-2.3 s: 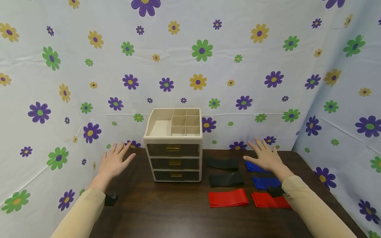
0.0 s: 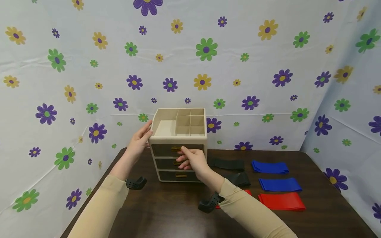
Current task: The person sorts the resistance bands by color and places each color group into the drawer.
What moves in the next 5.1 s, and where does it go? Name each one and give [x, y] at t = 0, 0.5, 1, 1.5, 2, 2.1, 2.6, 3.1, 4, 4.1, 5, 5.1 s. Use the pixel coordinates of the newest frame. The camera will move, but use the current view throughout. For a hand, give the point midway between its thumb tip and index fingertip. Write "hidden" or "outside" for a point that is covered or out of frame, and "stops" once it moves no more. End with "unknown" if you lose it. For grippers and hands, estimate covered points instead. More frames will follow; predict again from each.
translucent drawer with gold handle: [177, 149] [178, 149] [177, 150] [176, 153] [175, 158] [174, 158] [174, 163] [174, 165] stops
right hand: [179, 151] [178, 151] [178, 152] [177, 159] [174, 166] [174, 168] [173, 174] [173, 179] [173, 185] [175, 188] [242, 188] [246, 189]

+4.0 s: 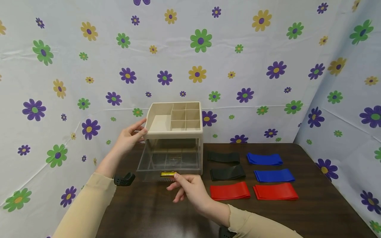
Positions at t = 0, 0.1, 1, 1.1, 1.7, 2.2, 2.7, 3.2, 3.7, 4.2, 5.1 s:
red resistance band: [230, 191] [230, 191] [230, 191] [230, 191] [230, 191] [230, 192] [229, 192] [227, 189] [233, 174] [234, 161] [224, 137]
right hand: [170, 180] [172, 183] [238, 181] [242, 181] [251, 192] [248, 192] [247, 190] [242, 182] [244, 164] [247, 146] [237, 116]

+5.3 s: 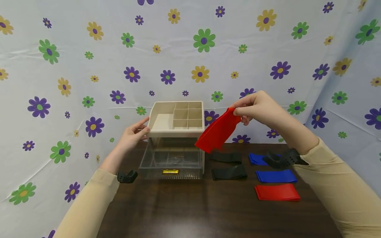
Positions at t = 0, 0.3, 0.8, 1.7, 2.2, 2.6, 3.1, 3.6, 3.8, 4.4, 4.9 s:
red resistance band: [218, 131] [205, 127] [180, 136] [164, 149] [173, 156] [174, 155] [176, 156] stops
right hand: [233, 110] [219, 105] [191, 113] [177, 132] [184, 144] [187, 145] [188, 146] [193, 143] [203, 143] [259, 153] [293, 177]

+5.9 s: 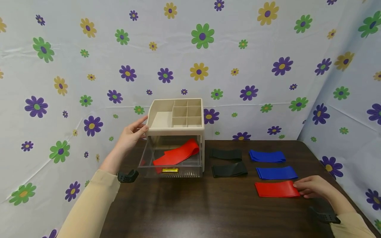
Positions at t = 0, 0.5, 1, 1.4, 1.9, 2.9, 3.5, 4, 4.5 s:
red resistance band: [277, 189] [280, 192] [282, 192] [280, 188] [280, 177] [264, 152] [230, 132] [181, 136] [167, 151]
right hand: [297, 187] [296, 186] [296, 181] [292, 173] [289, 161] [274, 132] [239, 110] [188, 117] [173, 135]

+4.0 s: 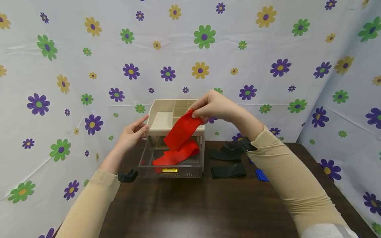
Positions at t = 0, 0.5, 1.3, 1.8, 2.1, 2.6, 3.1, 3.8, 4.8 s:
red resistance band: [182, 131] [168, 146] [179, 153] [179, 153] [181, 150] stops
right hand: [189, 114] [174, 131] [186, 144] [187, 141] [189, 146] [182, 195] [176, 189] [173, 178] [172, 170]

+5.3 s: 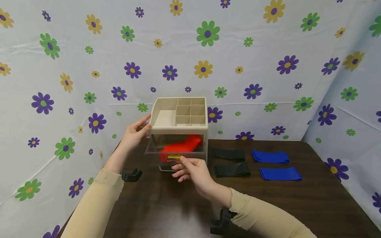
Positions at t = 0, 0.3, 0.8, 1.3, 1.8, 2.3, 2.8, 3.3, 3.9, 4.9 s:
translucent drawer with gold handle: [175, 151] [176, 147] [177, 142] stops
translucent drawer with gold handle: hidden [175, 153] [175, 153] [175, 153] [175, 153] [175, 153] [180, 153] [180, 153] [178, 162] [179, 175]
right hand: [175, 161] [177, 153] [178, 144] [180, 142] [180, 145] [184, 160] [181, 155] [180, 156] [178, 168] [178, 183]

